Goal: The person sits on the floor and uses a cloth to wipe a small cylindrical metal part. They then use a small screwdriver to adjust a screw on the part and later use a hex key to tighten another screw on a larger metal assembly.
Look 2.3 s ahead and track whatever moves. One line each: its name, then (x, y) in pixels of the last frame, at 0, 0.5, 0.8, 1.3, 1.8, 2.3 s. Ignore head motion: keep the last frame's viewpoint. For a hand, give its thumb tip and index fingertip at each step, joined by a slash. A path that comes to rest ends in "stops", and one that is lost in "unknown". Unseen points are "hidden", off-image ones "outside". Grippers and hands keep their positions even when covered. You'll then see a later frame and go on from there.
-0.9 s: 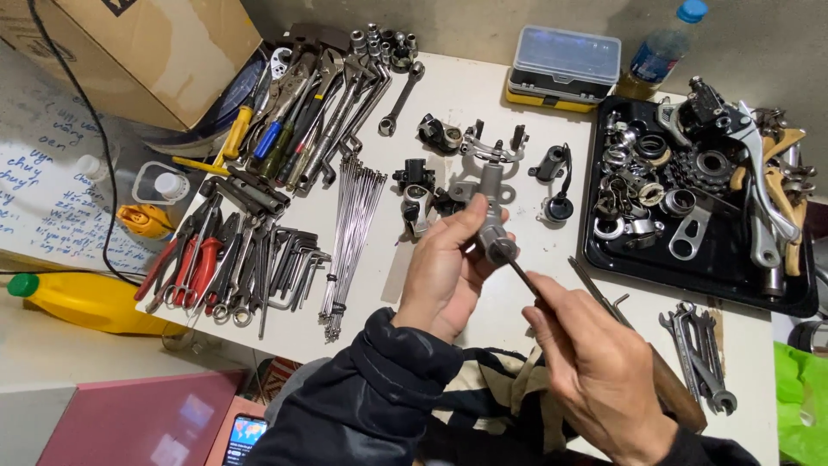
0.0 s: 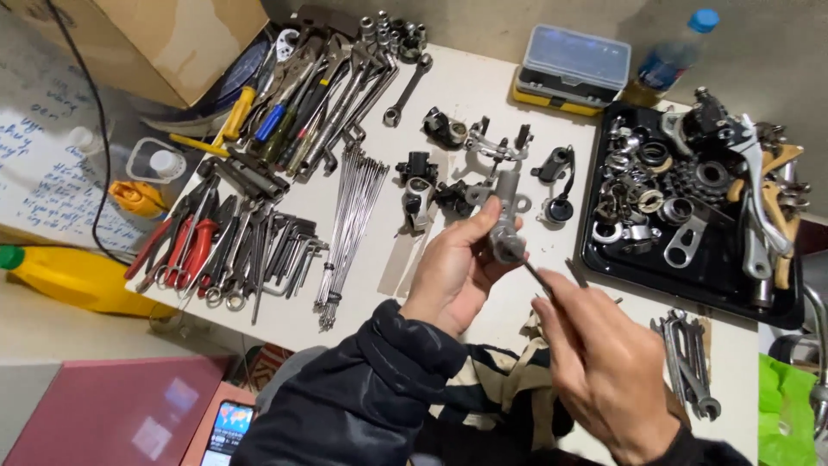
gray cylindrical metal part: (506, 214) (492, 199) (483, 197) (478, 196) (481, 195) (484, 193)
left hand: (501, 202)/(514, 206) (482, 188)/(495, 194) (476, 187)/(468, 191) (474, 185)/(456, 189) (482, 190)/(458, 189) (493, 194)/(461, 182)
right hand: (548, 306)/(547, 271) (558, 329)/(558, 304) (557, 329)/(553, 307) (555, 326)/(548, 309) stops

